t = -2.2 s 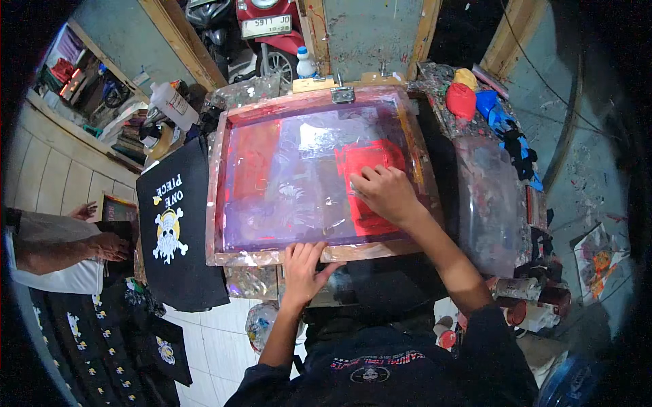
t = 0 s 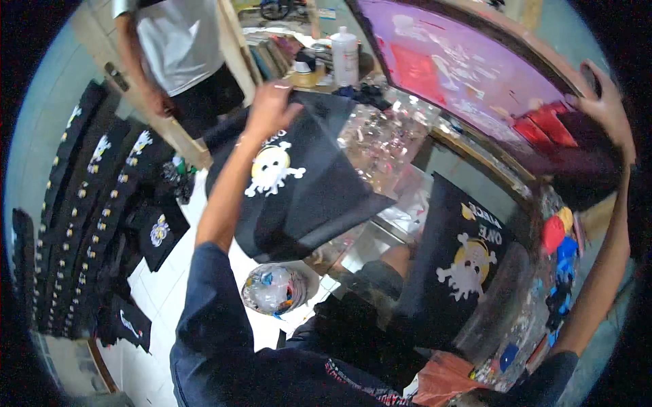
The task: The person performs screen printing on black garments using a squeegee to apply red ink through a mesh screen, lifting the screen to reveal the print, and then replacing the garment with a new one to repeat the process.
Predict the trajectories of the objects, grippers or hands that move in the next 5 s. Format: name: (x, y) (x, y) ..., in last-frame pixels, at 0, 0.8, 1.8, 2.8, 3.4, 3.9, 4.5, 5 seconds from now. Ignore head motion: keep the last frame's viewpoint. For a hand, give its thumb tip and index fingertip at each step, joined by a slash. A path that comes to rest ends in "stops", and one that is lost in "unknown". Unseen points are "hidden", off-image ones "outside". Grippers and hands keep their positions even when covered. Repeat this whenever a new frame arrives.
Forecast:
wooden screen printing frame: (484, 86) (505, 95) (499, 98) (492, 149) (424, 205) (424, 207) (418, 202) (430, 187)
small squeegee: (590, 79) hidden hidden (549, 149) (448, 264) (466, 203) (451, 251) (475, 251)
clear plastic alignment sheet: (499, 310) (459, 273) hidden (533, 315) stops
black skull-print garment: (285, 178) (301, 187) (301, 187) hidden hidden hidden hidden hidden
left hand: (299, 110)/(290, 95) (410, 282)/(424, 237) unknown
right hand: (576, 94)/(585, 56) (554, 85)/(575, 74) (556, 83)/(569, 56) (516, 176)/(549, 147) (440, 262)/(450, 251) (457, 196)/(468, 184) (443, 253)/(452, 242) (447, 269)/(480, 251)

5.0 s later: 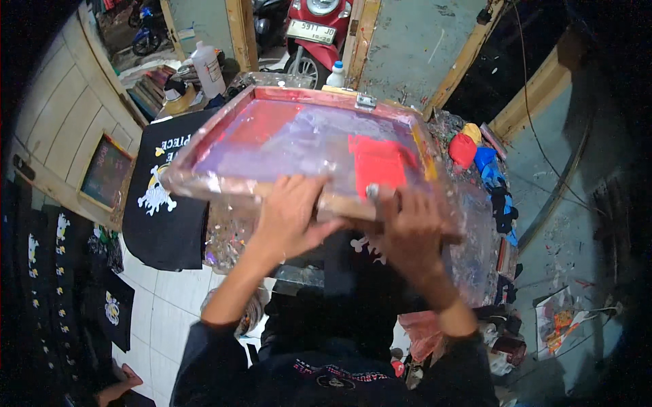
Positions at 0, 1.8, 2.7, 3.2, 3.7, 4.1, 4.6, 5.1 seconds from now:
wooden screen printing frame: (311, 153) hidden (345, 51) (347, 53) (349, 55) (350, 50) (353, 48) (356, 40)
clear plastic alignment sheet: (471, 234) (449, 244) (379, 221) stops
left hand: (339, 222)/(329, 179) (430, 222)/(436, 205) (322, 256)/(317, 204) (324, 252)/(321, 196) (326, 253)/(325, 197) (325, 254)/(322, 198) (325, 254)/(323, 197) (324, 243)/(324, 201)

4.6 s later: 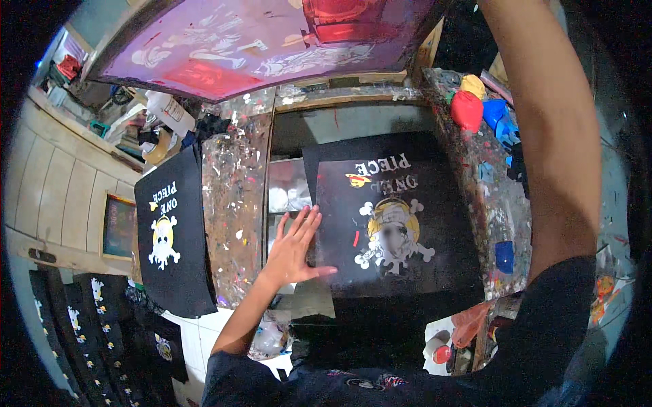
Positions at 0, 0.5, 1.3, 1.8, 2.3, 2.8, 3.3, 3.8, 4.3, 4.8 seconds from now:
wooden screen printing frame: (270, 43) (271, 31) (299, 188) (307, 188) (305, 189) (307, 190) (304, 192) (263, 189) (233, 86) (254, 54)
small squeegee: hidden hidden (361, 236) (359, 172) (372, 147) (349, 167) (355, 238) (350, 209) hidden hidden
clear plastic alignment sheet: (383, 228) (386, 226) (497, 226) stops
black skull-print garment: (392, 230) (392, 230) (392, 230) (392, 230) (392, 230) (392, 230) (392, 230) (392, 230) (393, 225) (291, 228)
left hand: (334, 272)/(317, 212) (330, 261)/(319, 216) (327, 278)/(303, 245) (333, 283)/(316, 264) (333, 284)/(315, 266) (332, 283)/(314, 268) (334, 282)/(314, 268) (319, 250)/(288, 216) (349, 143)/(328, 139) (191, 161)/(189, 161)
right hand: outside outside (341, 263)/(365, 231) (351, 177)/(352, 162) (353, 145)/(365, 130) (341, 176)/(342, 158) (352, 237)/(350, 227) (339, 244)/(357, 200) (325, 45)/outside outside

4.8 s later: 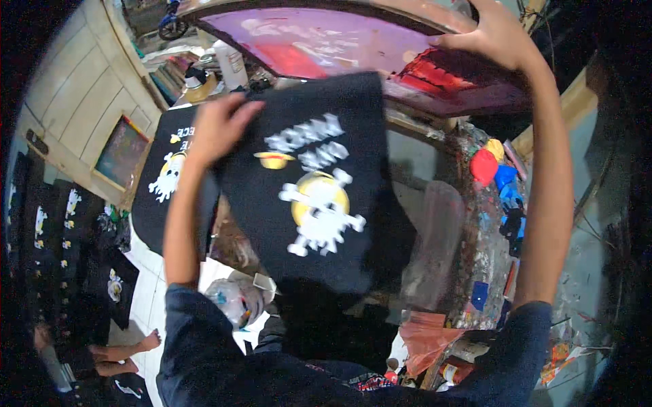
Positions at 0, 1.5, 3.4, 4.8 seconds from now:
wooden screen printing frame: (362, 51) (352, 37) hidden hidden
clear plastic alignment sheet: (432, 246) (432, 246) (432, 246) (394, 229)
black skull-print garment: (316, 203) (102, 195) hidden hidden
black skull-print garment: (163, 178) (202, 161) (375, 232) (375, 297)
left hand: (255, 108)/(247, 109) (215, 123)/(213, 112) (419, 162)/(410, 151) (324, 280)/(324, 217)
right hand: (437, 43)/(466, 6) (463, 30)/outside unknown

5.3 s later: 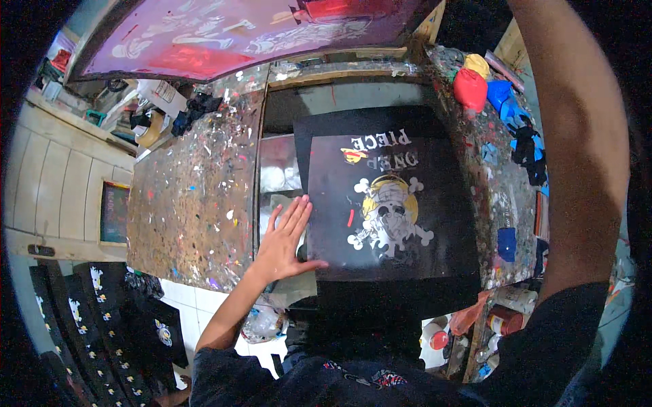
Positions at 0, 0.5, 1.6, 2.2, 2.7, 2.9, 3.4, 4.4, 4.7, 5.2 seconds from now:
wooden screen printing frame: hidden (255, 25) (290, 152) (304, 168) (303, 168) (306, 168) (303, 168) (259, 19) (241, 19) (255, 19)
small squeegee: hidden hidden (356, 204) (354, 149) (353, 136) (351, 171) (360, 231) hidden hidden hidden
clear plastic alignment sheet: (377, 208) hidden (505, 215) stops
black skull-print garment: (387, 210) (387, 210) (387, 210) (387, 210) (387, 210) (387, 210) (387, 210) (392, 208) (343, 210) (192, 253)

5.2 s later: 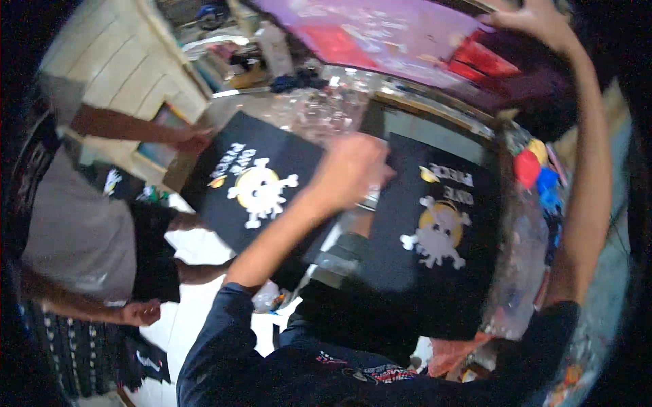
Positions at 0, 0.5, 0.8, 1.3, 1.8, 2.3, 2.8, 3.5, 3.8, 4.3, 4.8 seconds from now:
wooden screen printing frame: (418, 43) (431, 51) (429, 46) (426, 47) (423, 48) (424, 47) (420, 47) (432, 36) (411, 141) (383, 169) (384, 170)
small squeegee: hidden hidden hidden hidden hidden hidden hidden hidden (451, 191) (416, 225) (429, 159)
clear plastic alignment sheet: (514, 267) (515, 266) (464, 234) (433, 227) (432, 227) (432, 227) (434, 227) (481, 242) (527, 263) stops
left hand: (378, 174)/(376, 157) (480, 306)/(491, 286) (375, 255)/(387, 209) (364, 266)/(379, 216) (363, 268)/(378, 219) (364, 269)/(378, 219) (365, 269)/(378, 218) (457, 265)/(474, 245) (407, 224)/(394, 155) (367, 255)/(361, 224) (366, 256)/(361, 229)
right hand: (492, 23)/(516, 0) (485, 24)/(513, 9) (478, 10)/outside unknown

